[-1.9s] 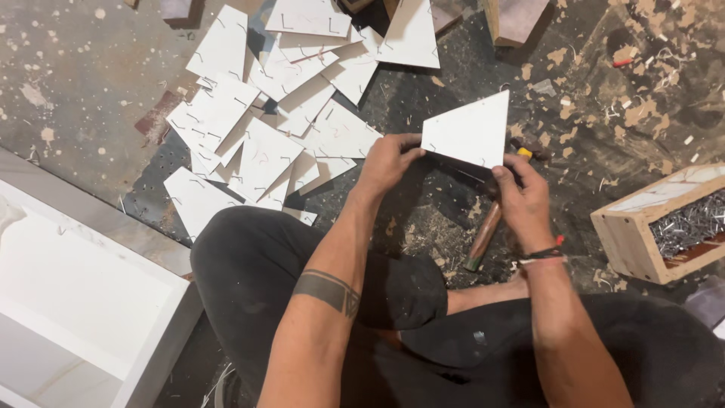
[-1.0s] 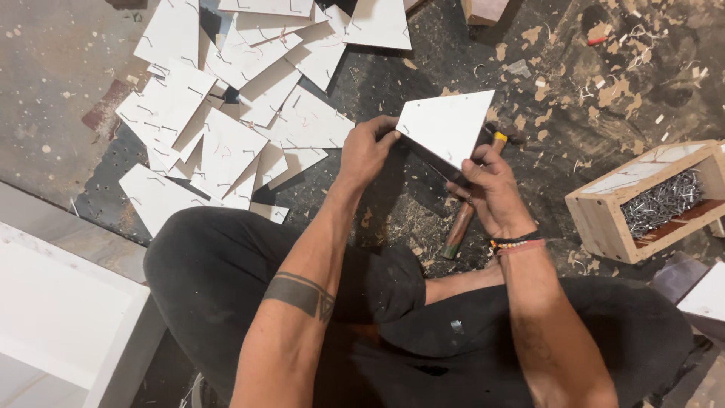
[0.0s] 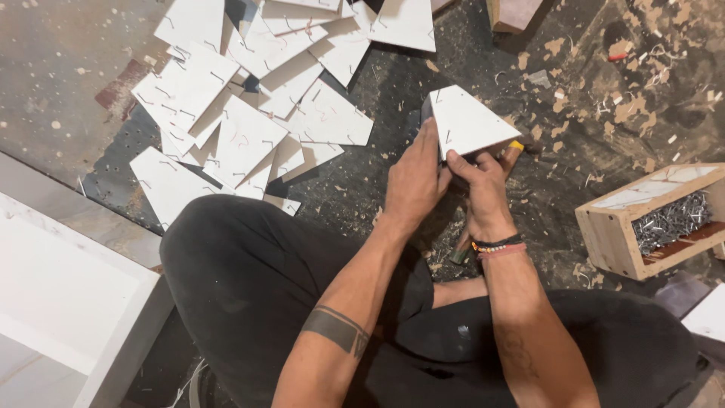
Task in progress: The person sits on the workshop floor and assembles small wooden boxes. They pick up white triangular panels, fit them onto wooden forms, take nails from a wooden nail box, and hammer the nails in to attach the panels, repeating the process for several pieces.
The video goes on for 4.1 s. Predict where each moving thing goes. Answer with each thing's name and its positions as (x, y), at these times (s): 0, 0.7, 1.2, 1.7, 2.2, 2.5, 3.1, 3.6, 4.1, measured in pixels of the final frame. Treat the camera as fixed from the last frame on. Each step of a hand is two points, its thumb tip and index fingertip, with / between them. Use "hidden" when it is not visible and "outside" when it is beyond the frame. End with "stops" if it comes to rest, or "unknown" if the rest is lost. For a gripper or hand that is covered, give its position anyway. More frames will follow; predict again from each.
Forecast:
white trapezoid panel: (468, 122) (461, 124) (463, 123) (468, 115) (465, 108) (468, 117) (477, 118) (480, 110) (493, 99)
tapered wooden box form: (431, 116) (420, 117) (424, 119) (430, 109) (429, 101) (461, 154) (465, 161) (469, 154) (479, 142)
left hand: (449, 166)/(430, 115) (446, 176)/(421, 129) (458, 159)/(427, 127) (480, 140)/(432, 105) (476, 135)/(433, 98) (469, 155)/(440, 98) (449, 148)/(458, 101) (454, 134)/(459, 96) (465, 127)/(471, 86)
right hand: (454, 154)/(451, 147) (440, 155)/(444, 149) (446, 152)/(450, 141) (450, 145)/(455, 130) (477, 143)/(492, 135) (488, 143)/(494, 118) (466, 143)/(487, 113) (466, 136)/(489, 106) (476, 126)/(499, 94)

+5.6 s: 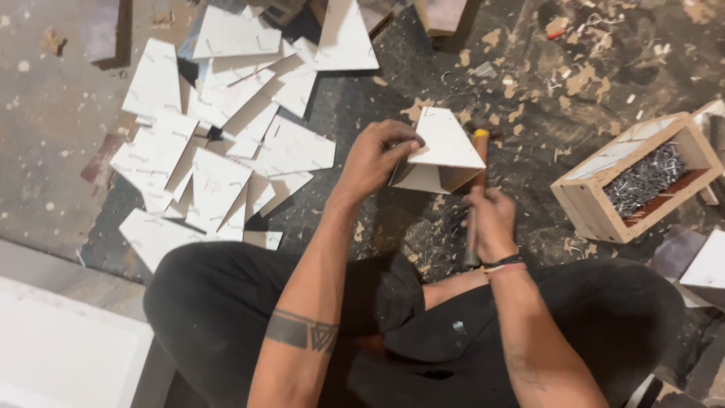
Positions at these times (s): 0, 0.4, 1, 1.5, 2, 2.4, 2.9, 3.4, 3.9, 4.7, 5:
white trapezoid panel: (444, 142) (444, 146) (441, 151) (436, 152) (437, 155) (424, 150) (424, 148) (427, 149) (428, 149) (432, 129) (435, 134)
tapered wooden box form: (435, 178) (437, 183) (435, 189) (425, 192) (437, 190) (423, 189) (422, 190) (426, 190) (424, 190) (429, 169) (433, 174)
wooden-handled hammer with yellow band: (478, 181) (497, 162) (510, 203) (458, 217) (494, 176) (437, 151) stops
left hand: (417, 146)/(417, 139) (421, 159)/(421, 150) (416, 172)/(417, 163) (413, 175)/(417, 166) (428, 200)/(402, 149) (414, 187)/(400, 147) (412, 183)/(400, 140) (413, 185)/(401, 144) (411, 180)/(402, 142) (419, 159)/(408, 116) (419, 165)/(413, 124)
right hand: (469, 193)/(471, 187) (486, 209)/(492, 190) (512, 257)/(522, 209) (488, 256)/(484, 214) (490, 189)/(517, 157) (421, 180)/(420, 153) (423, 177)/(422, 154) (421, 180)/(426, 152) (420, 181)/(428, 152) (427, 162)/(433, 101) (428, 170)/(439, 107)

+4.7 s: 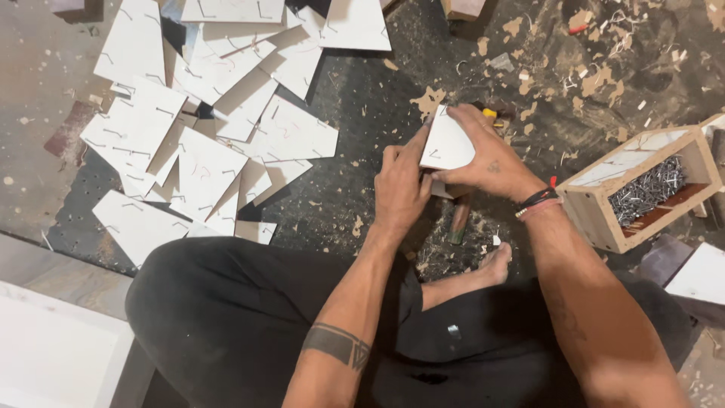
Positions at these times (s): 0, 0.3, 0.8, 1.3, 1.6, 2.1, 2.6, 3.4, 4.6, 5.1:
white trapezoid panel: (449, 143) (452, 148) (455, 150) (457, 151) (456, 153) (457, 152) (449, 159) (455, 165) (461, 176) (470, 178)
tapered wooden box form: (442, 186) (446, 192) (449, 195) (450, 196) (450, 198) (450, 197) (433, 205) (439, 204) (448, 214) (451, 213)
left hand: (432, 174)/(425, 127) (431, 181)/(430, 137) (434, 181)/(437, 141) (436, 182)/(444, 143) (436, 182)/(441, 147) (435, 183)/(440, 144) (421, 169)/(422, 135) (433, 164)/(436, 132) (439, 176)/(448, 153) (442, 166)/(450, 157)
right hand: (439, 178)/(452, 110) (440, 187)/(457, 117) (443, 190)/(458, 120) (443, 190)/(460, 121) (441, 192)/(457, 122) (442, 190)/(461, 121) (430, 185)/(471, 140) (433, 180)/(470, 130) (442, 187)/(457, 147) (452, 189)/(466, 151)

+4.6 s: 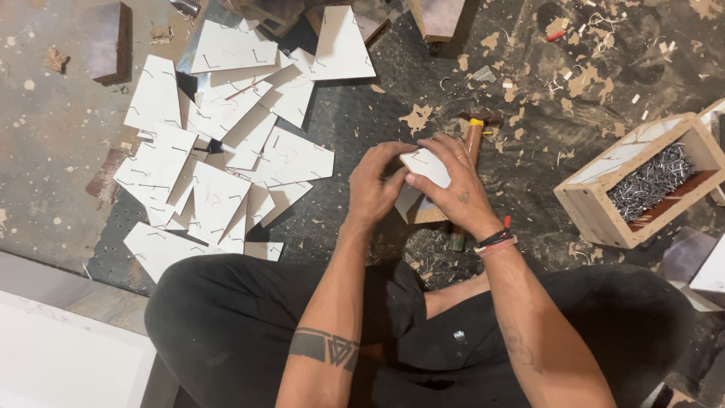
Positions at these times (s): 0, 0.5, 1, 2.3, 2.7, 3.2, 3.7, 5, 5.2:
white trapezoid panel: (427, 168) (436, 169) (444, 176) (404, 194) (403, 189) (399, 181) (390, 180) (400, 195) (400, 192)
tapered wooden box form: (418, 204) (423, 204) (415, 201) (433, 170) (428, 167) (421, 177) (420, 202) (438, 222) (425, 178)
left hand: (407, 170)/(411, 147) (407, 160)/(417, 152) (411, 146)/(409, 139) (411, 153)/(391, 134) (409, 147)/(382, 130) (411, 144)/(374, 120) (394, 144)/(359, 127) (405, 162)/(374, 146) (404, 157)/(374, 133)
right hand: (410, 180)/(423, 143) (418, 180)/(431, 145) (430, 185)/(475, 143) (434, 229)/(442, 193) (437, 213)/(438, 187) (427, 205)/(429, 182) (431, 202)/(427, 181) (443, 209)/(434, 192) (436, 208)/(431, 188)

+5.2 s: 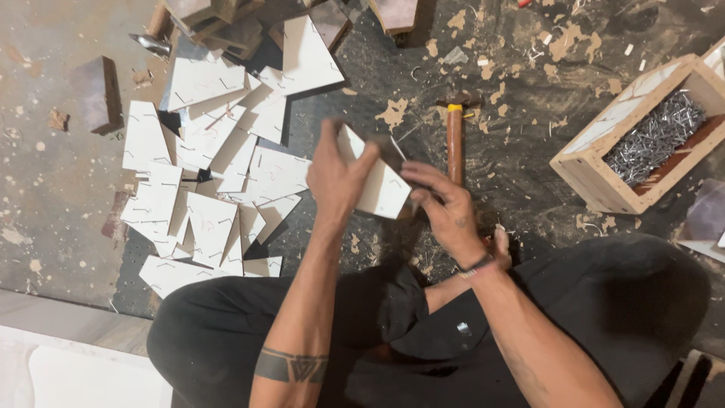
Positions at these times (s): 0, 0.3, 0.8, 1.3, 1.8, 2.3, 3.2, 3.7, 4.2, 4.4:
white trapezoid panel: (377, 181) (367, 162) (366, 163) (373, 166) (375, 169) (374, 168) (374, 166) (379, 169) (384, 171) (383, 175)
tapered wooden box form: (395, 164) (385, 147) (384, 143) (388, 144) (393, 149) (393, 148) (375, 123) (381, 129) stops
wooden-handled hammer with yellow band: (455, 150) (455, 150) (455, 150) (455, 150) (455, 150) (455, 150) (455, 150) (453, 150) (464, 174) (446, 200)
left hand: (373, 147)/(344, 128) (356, 119)/(331, 105) (350, 116)/(331, 109) (359, 121)/(339, 109) (361, 128)/(349, 113) (357, 125)/(347, 111) (391, 141)/(363, 129) (402, 147)/(378, 132) (407, 146)/(383, 138) (405, 147)/(383, 140)
right hand: (409, 192)/(404, 173) (398, 174)/(392, 154) (399, 172)/(393, 152) (407, 175)/(401, 156) (414, 174)/(408, 153) (413, 168)/(408, 149) (418, 156)/(412, 149) (435, 179)/(462, 150) (454, 213)/(448, 197) (450, 233)/(439, 231)

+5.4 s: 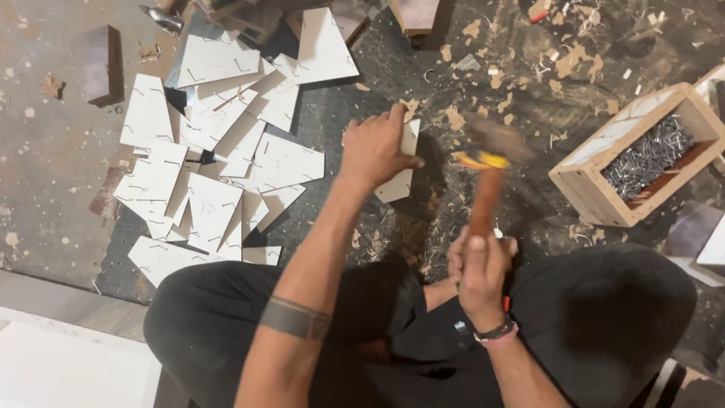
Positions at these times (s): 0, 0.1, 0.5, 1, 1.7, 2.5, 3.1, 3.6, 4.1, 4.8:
white trapezoid panel: (394, 168) (393, 170) (394, 165) (396, 164) (383, 154) (379, 153) (381, 157) (381, 155) (382, 162) (413, 177)
wooden-handled hammer with yellow band: (486, 204) (463, 204) (448, 183) (484, 216) (467, 192) (526, 245) (437, 199) (490, 198) (449, 209) (458, 204)
left hand: (419, 163)/(398, 117) (410, 173)/(400, 119) (407, 168)/(394, 98) (404, 171)/(400, 97) (374, 117)/(367, 96) (363, 122)/(349, 107) (364, 121)/(350, 106) (362, 124)/(348, 110) (360, 132)/(336, 121) (390, 159)/(385, 155)
right hand: (474, 235)/(459, 239) (461, 241)/(452, 244) (451, 225)/(449, 229) (458, 238)/(451, 241) (462, 224)/(448, 237) (498, 227)/(447, 238) (440, 221)/(420, 245) (476, 229)/(444, 239) (453, 226)/(426, 235) (472, 210)/(443, 215)

